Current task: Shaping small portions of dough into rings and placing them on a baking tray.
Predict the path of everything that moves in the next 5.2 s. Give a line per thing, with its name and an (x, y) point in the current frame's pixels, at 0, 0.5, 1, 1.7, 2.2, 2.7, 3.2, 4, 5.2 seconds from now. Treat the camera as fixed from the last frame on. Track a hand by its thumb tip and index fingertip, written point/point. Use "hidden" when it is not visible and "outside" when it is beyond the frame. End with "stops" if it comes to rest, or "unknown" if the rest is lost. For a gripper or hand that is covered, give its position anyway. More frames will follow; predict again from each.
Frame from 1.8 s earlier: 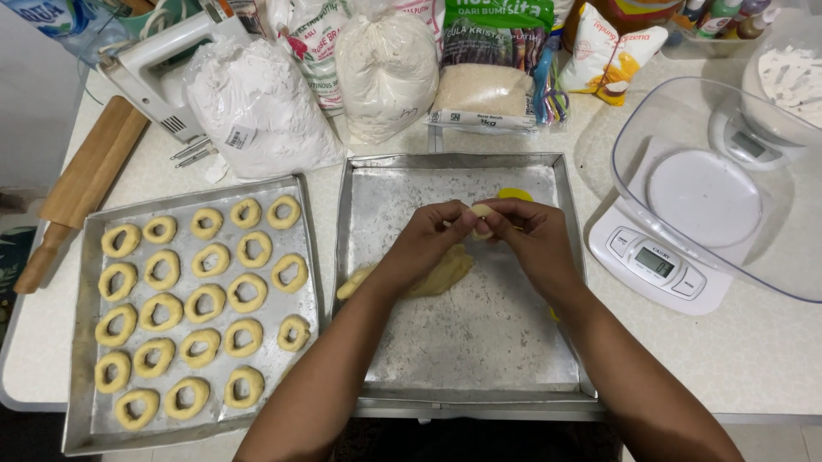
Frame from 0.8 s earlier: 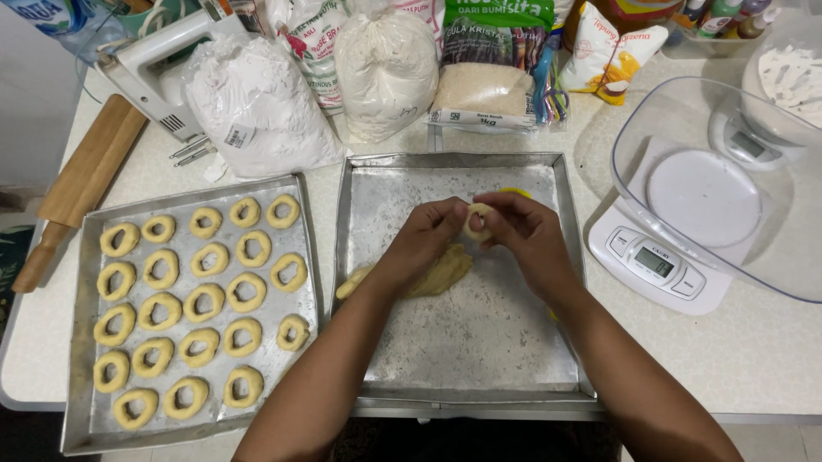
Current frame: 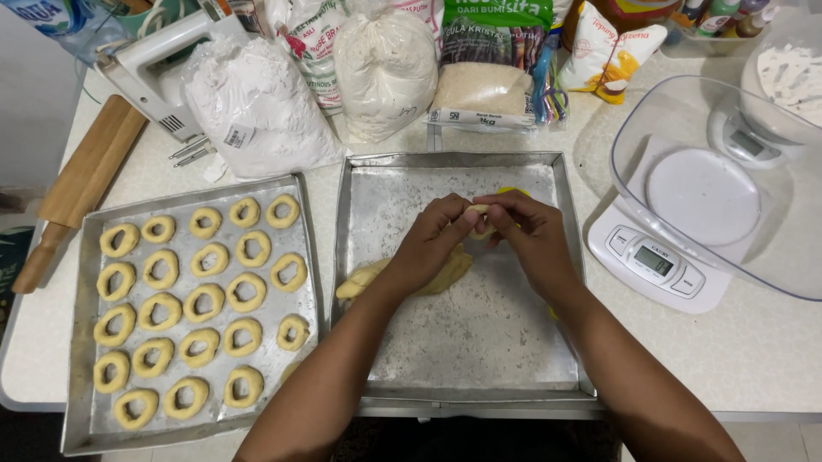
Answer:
dough ring: (480, 221) (480, 222) (480, 230) (476, 214) (477, 204) (479, 201) (485, 204) (480, 209) (478, 215)
left hand: (480, 203)/(486, 230) (473, 204)/(484, 228) (483, 206)/(490, 231) (464, 196)/(477, 220) (482, 222)/(463, 198) (464, 210)/(444, 191) (473, 215)/(463, 188) (461, 209)/(454, 195) (459, 200)/(461, 192)
right hand: (490, 206)/(477, 200) (490, 206)/(480, 202) (487, 212)/(480, 209) (492, 206)/(490, 186) (483, 215)/(481, 193) (493, 211)/(502, 181) (493, 203)/(484, 198) stops

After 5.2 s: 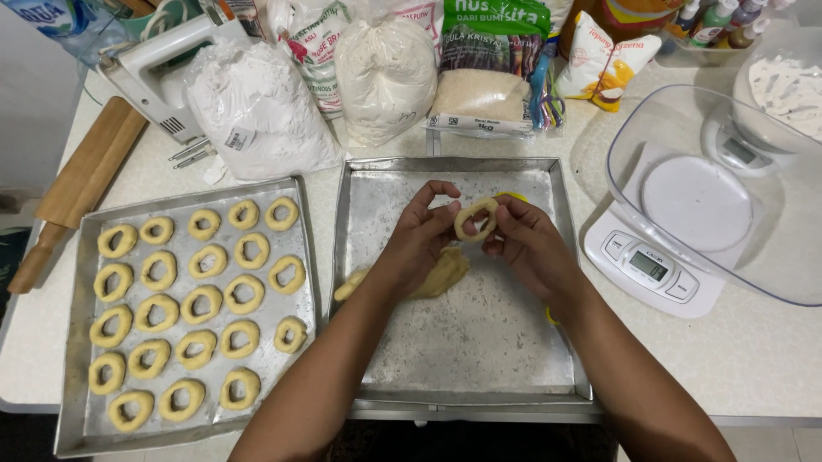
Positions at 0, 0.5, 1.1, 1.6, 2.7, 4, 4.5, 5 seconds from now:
dough ring: (477, 219) (391, 201) (375, 189) stops
small dough portion: hidden (447, 235) (447, 235) (460, 229) (482, 219) (461, 202) (473, 217) (482, 217)
left hand: (458, 205)/(459, 197) (385, 193)/(398, 172) (369, 187)/(375, 182) (461, 229)/(454, 211) (472, 216)/(466, 215) (438, 208)/(457, 197) (465, 211)/(481, 201) (479, 221)/(461, 190)
right hand: (499, 206)/(481, 207) (475, 226)/(467, 200) (476, 226)/(472, 203) (516, 202)/(512, 192) (498, 196)/(492, 191) (516, 218)/(510, 213) (492, 209)/(482, 205) (472, 233)/(473, 202)

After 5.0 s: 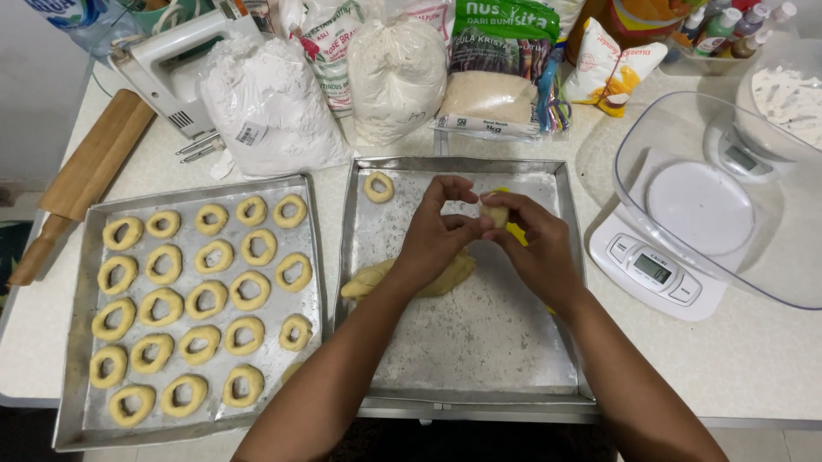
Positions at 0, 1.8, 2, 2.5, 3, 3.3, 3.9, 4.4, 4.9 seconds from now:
small dough portion: (493, 216) (702, 214) (702, 214) (702, 213) (513, 227) (493, 242) (498, 240) (494, 246) (491, 242)
left hand: (489, 219)/(471, 189) (483, 230)/(487, 227) (482, 230)/(487, 227) (481, 229)/(486, 226) (458, 213)/(473, 198) (483, 236)/(487, 217) (494, 254)/(498, 252) (490, 252)/(486, 258) (490, 250)/(483, 259)

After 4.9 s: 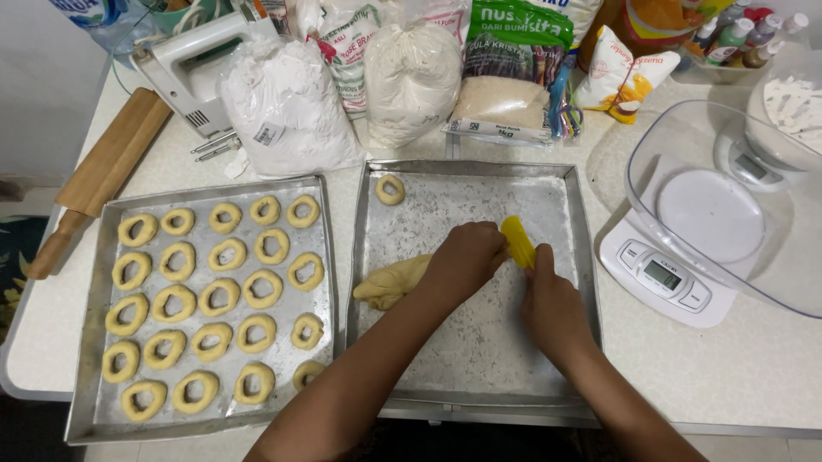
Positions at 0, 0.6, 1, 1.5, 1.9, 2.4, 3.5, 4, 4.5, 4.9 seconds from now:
small dough portion: (506, 243) (502, 239) (499, 237) (494, 226) (539, 226) (723, 211) stops
yellow plastic spatula: (520, 244) (493, 211) (514, 241) (520, 220) (540, 249) (540, 249) (544, 237) (560, 220) (530, 259) (518, 252)
small dough scrap: hidden hidden hidden hidden hidden hidden (512, 227) (507, 239) (503, 249) hidden
left hand: (503, 251)/(496, 260) (498, 249)/(496, 254) (496, 244)/(489, 248) (503, 236)/(495, 225) (524, 247)/(508, 193) (514, 243)/(507, 199) (498, 236)/(505, 217) (492, 251)/(519, 230) (507, 250)/(494, 260) (500, 250)/(495, 256)
right hand: (534, 271)/(530, 272) (513, 248)/(506, 240) (532, 278)/(524, 271) (527, 245)/(533, 233) (559, 224)/(553, 209) (777, 208)/(758, 192) (550, 281)/(556, 240) (566, 255)/(585, 226) (546, 299)/(545, 262) (541, 290)/(533, 269)

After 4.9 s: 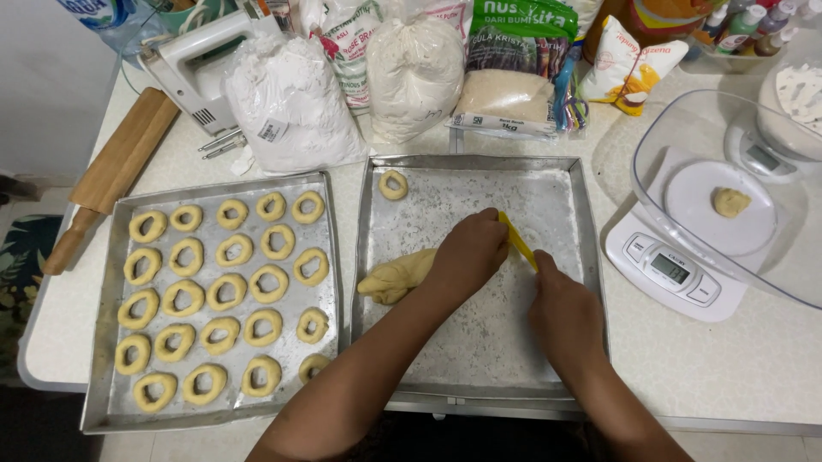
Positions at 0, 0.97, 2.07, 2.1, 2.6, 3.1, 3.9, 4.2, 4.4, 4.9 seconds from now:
small dough portion: (730, 201) (730, 201) (730, 201) (730, 201) (730, 201) (731, 200) (522, 205) (533, 207) (525, 205) (535, 209)
yellow plastic spatula: (518, 241) (538, 199) stops
left hand: (503, 243)/(498, 249) (488, 243)/(491, 219) (490, 242)/(494, 215) (490, 242)/(494, 216) (492, 238)/(496, 215) (496, 242)/(500, 215) (474, 222)/(490, 183) (471, 219)/(491, 187) (470, 217)/(492, 188) (472, 216)/(498, 198)
right hand: (545, 282)/(536, 262) (505, 224)/(495, 214) (549, 202)/(538, 178) (536, 204)/(525, 182) (535, 201)/(525, 189) (732, 201)/(756, 177) (522, 203)/(503, 195) (525, 200)/(509, 213) (549, 189)/(507, 186) (534, 195)/(520, 195)

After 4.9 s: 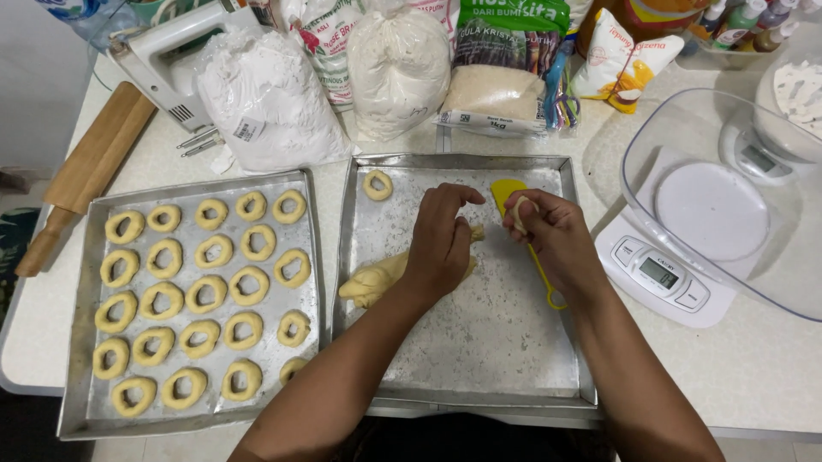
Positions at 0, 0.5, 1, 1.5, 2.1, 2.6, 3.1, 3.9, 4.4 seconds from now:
small dough portion: (520, 213) (510, 208) (511, 199) (511, 209) (451, 188) (455, 192) (460, 202) (474, 219) (482, 216)
small dough scrap: (477, 234) (477, 234) (477, 234) (476, 237) (475, 242) (727, 205) (724, 214) stops
left hand: (454, 221)/(481, 203) (453, 220)/(478, 201) (455, 218)/(473, 193) (478, 222)/(487, 188) (449, 190)/(454, 175) (455, 191)/(461, 179) (463, 190)/(469, 191) (480, 203)/(482, 209) (484, 204)/(473, 189)
right hand: (520, 199)/(506, 199) (511, 206)/(502, 194) (500, 217)/(507, 173) (516, 200)/(500, 188) (480, 241)/(474, 235) (745, 208)/(732, 195) (504, 189)/(498, 181) (489, 206)/(481, 194) (478, 227)/(478, 198)

